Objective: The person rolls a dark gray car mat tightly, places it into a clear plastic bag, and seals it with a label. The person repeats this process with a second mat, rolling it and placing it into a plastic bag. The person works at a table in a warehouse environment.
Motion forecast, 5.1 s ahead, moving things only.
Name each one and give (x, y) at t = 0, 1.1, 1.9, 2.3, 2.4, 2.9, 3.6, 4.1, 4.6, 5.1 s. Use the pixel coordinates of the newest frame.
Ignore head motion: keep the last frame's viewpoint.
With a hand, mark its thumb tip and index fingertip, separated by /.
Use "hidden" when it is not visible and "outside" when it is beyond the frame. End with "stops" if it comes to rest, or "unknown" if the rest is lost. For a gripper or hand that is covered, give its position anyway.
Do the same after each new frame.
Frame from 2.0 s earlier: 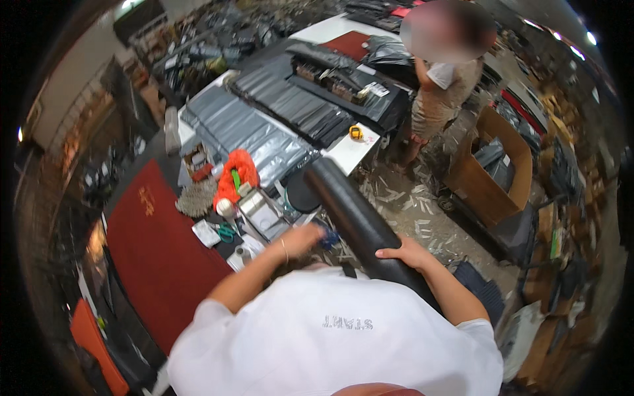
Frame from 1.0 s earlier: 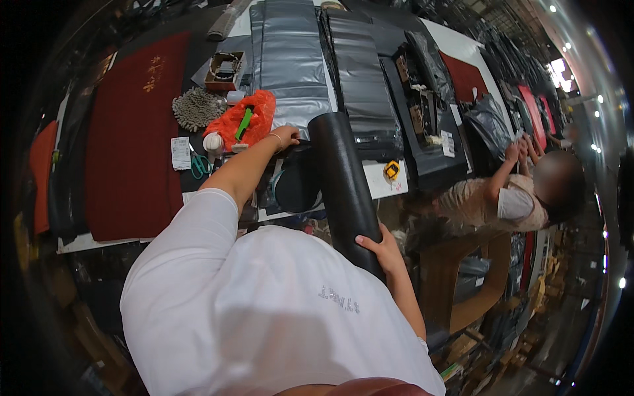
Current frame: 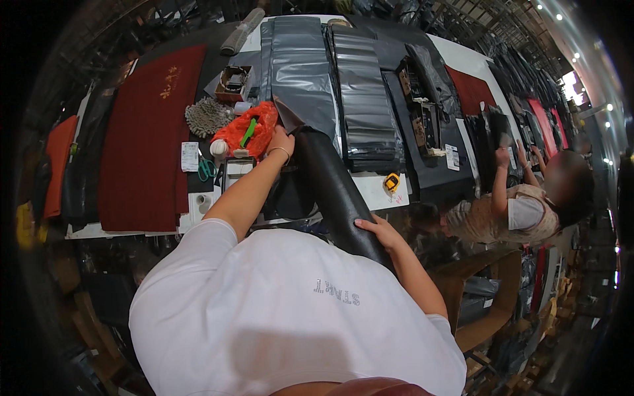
rolled black mat: (339, 200) (357, 214) (374, 242) (376, 243) (377, 244) (377, 239) (377, 233) (372, 217) (372, 213) (375, 212)
gray plastic mailing bag: (301, 81) (303, 85) (299, 82) (309, 82) (307, 85) (312, 80) (315, 75) (301, 77) (305, 86) (321, 83)
left hand: (293, 133)/(286, 129) (297, 169)/(295, 165) (324, 155)/(321, 144) (334, 163)/(334, 162) (338, 169)/(339, 168) (326, 139)/(327, 137) (322, 139)/(331, 129) (295, 153)/(290, 149) (308, 159)/(301, 159) (342, 142)/(349, 138)
right hand: (359, 222)/(359, 220) (361, 218)/(360, 217) (350, 234)/(364, 223) (351, 238)/(366, 226) (354, 237)/(367, 226) (358, 231)/(367, 223) (359, 220)/(363, 216) (362, 209)/(362, 209) (366, 210)/(364, 210) (369, 209)/(364, 208)

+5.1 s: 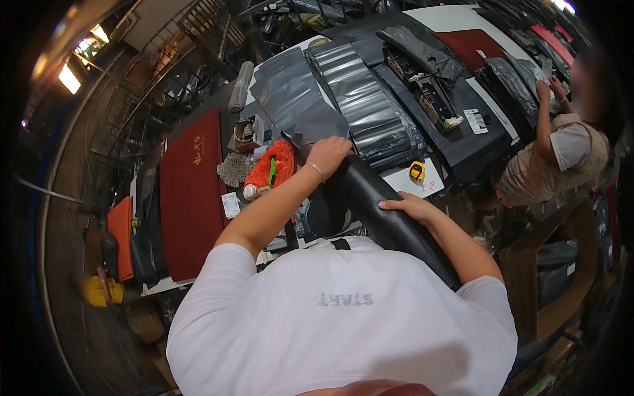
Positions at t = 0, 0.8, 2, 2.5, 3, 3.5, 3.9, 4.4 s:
rolled black mat: (378, 206) (370, 211) (171, 253) (180, 275) (180, 275) (180, 275) hidden hidden
gray plastic mailing bag: (302, 107) (302, 132) (195, 193) (195, 192) (174, 206) (184, 210) (193, 210) (190, 228)
left hand: (338, 151)/(343, 144) (333, 198)/(333, 197) (190, 225)/(194, 223) (198, 233)/(202, 231) (187, 259)/(188, 254) (207, 262)/(209, 260) (216, 269)/(221, 268) (212, 275)/(218, 275)
right hand: (381, 204)/(387, 204) (374, 203)/(378, 204) (188, 241)/(207, 227) (205, 202)/(208, 198) (205, 241)/(204, 238) (226, 243)/(228, 240) (237, 245)/(236, 241) (218, 260)/(224, 258)

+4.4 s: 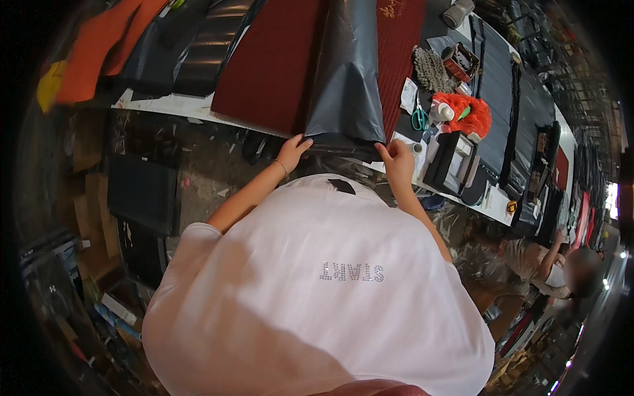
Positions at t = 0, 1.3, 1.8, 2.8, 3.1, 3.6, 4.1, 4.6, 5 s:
gray plastic mailing bag: (347, 67) (348, 69) (345, 62) (345, 61) (343, 48) stops
white shipping label: (408, 96) (408, 96) (408, 96) (408, 96) (408, 96) (411, 87) (405, 86) (337, 75) (333, 83)
left hand: (310, 140)/(311, 144) (298, 131)/(328, 117) (276, 137)/(293, 128) (344, 124)/(359, 113) (332, 105)/(329, 75) (345, 108)/(309, 62) (343, 76)/(340, 64) (327, 94)/(339, 73) (319, 116)/(336, 78)
right hand: (378, 144)/(389, 149) (387, 157)/(385, 134) (374, 163)/(366, 150) (396, 119)/(402, 117) (403, 107)/(408, 94) (413, 97)/(415, 94) (408, 109)/(413, 102) (371, 113)/(372, 103) (362, 131)/(362, 129)

